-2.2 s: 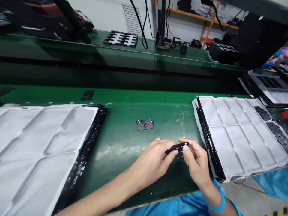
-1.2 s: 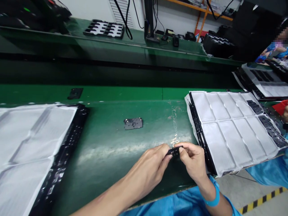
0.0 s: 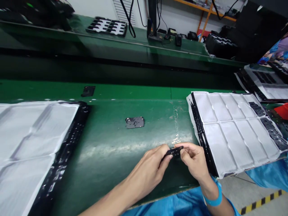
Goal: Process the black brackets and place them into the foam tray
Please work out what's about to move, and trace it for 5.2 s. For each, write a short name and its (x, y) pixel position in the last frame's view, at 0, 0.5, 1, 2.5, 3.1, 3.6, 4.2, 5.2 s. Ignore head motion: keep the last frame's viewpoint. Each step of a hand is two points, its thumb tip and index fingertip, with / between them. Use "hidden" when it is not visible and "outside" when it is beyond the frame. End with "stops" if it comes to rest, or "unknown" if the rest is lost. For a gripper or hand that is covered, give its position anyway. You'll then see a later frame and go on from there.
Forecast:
black bracket with cutouts: (174, 152) (174, 150) (172, 151) (183, 141) (177, 143) (172, 150) (169, 153) (169, 156)
left hand: (170, 154)/(166, 164) (168, 146)/(170, 159) (166, 146)/(170, 158) (168, 152)/(176, 156) (171, 150)/(176, 135) (170, 149)/(173, 159) (168, 152)/(170, 164) (168, 157)/(168, 170)
right hand: (180, 152)/(173, 150) (181, 148)/(182, 161) (178, 152)/(176, 166) (187, 144)/(183, 152) (183, 144)/(178, 141) (180, 146)/(176, 146) (178, 147)/(173, 150) (177, 149)/(177, 156)

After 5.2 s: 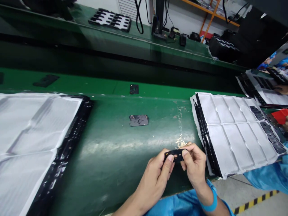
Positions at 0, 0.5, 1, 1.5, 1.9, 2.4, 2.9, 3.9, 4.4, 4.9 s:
black bracket with cutouts: (176, 155) (173, 157) (172, 159) (171, 162) (170, 163) (166, 164) (166, 166) (140, 127) stops
black bracket with cutouts: (46, 80) (46, 80) (46, 80) (46, 80) (46, 80) (46, 80) (46, 80) (46, 80) (119, 103) (175, 120)
left hand: (174, 157)/(174, 169) (168, 154)/(166, 169) (167, 156)/(166, 170) (164, 154)/(162, 173) (164, 160)/(164, 177) (158, 158)/(157, 181) (159, 163)/(159, 180) (115, 102)/(115, 102) unknown
right hand: (184, 148)/(182, 155) (180, 151)/(178, 158) (179, 153)/(177, 158) (178, 159)/(173, 161) (177, 156)/(173, 159) (172, 157)/(168, 162) (172, 155)/(171, 164) (164, 158)/(161, 157) (157, 172)/(152, 166) (170, 154)/(170, 143)

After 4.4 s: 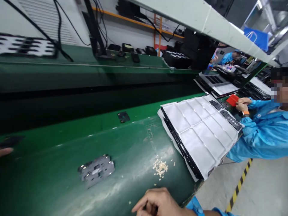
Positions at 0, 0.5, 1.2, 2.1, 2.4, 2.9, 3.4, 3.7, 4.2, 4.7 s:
black bracket with cutouts: outside (108, 174) (129, 211) (139, 195) (134, 197) (145, 189) (147, 185) (155, 167) (143, 182) (139, 186)
right hand: outside (146, 189)/(143, 175) (141, 193)/(135, 204) (150, 184)/(146, 189) (151, 193)/(143, 195) (143, 183)/(144, 196) (152, 177)/(149, 190) (160, 164)/(156, 172) (151, 177)/(147, 184) (151, 174)/(147, 173)

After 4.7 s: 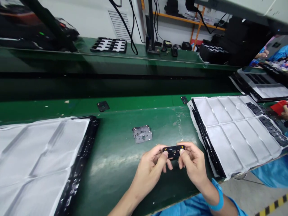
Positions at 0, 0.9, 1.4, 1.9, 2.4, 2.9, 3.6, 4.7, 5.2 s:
black bracket with cutouts: (174, 151) (173, 153) (169, 156) (169, 155) (168, 156) (170, 157) (170, 159) (168, 165) (166, 167)
left hand: (169, 151)/(172, 153) (168, 150)/(170, 158) (165, 153)/(169, 159) (163, 154)/(168, 160) (163, 154)/(167, 156) (165, 153)/(169, 161) (165, 156)/(168, 163) (165, 166)/(167, 176) (162, 166)/(163, 175)
right hand: (180, 149)/(176, 147) (179, 150)/(176, 151) (175, 151)/(171, 153) (176, 152)/(172, 150) (193, 136)/(188, 130) (177, 155)/(172, 161) (176, 153)/(172, 150) (171, 153)/(172, 160) (172, 158)/(169, 161)

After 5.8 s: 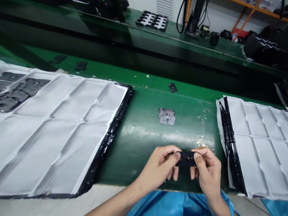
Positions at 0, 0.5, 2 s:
black bracket with cutouts: (186, 158) (176, 148) (164, 120)
left hand: (184, 154)/(182, 165) (170, 141)/(171, 144) (164, 119)/(166, 114)
right hand: (195, 152)/(191, 156) (184, 149)/(182, 143) (181, 152)/(178, 145)

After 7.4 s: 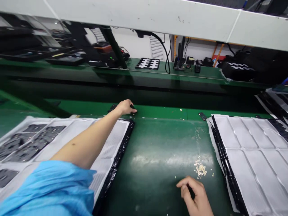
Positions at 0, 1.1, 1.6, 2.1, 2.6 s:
small squarish black bracket: (132, 109) (166, 159) (199, 140) (197, 151) (204, 151)
left hand: (140, 106)/(139, 104) (168, 162)/(169, 155) (199, 142)/(200, 134) (196, 154)/(199, 148) (205, 155)/(206, 147)
right hand: (182, 184)/(178, 191) (208, 179)/(207, 172) (216, 174)/(217, 160) (213, 168)/(216, 154) (220, 169)/(220, 155)

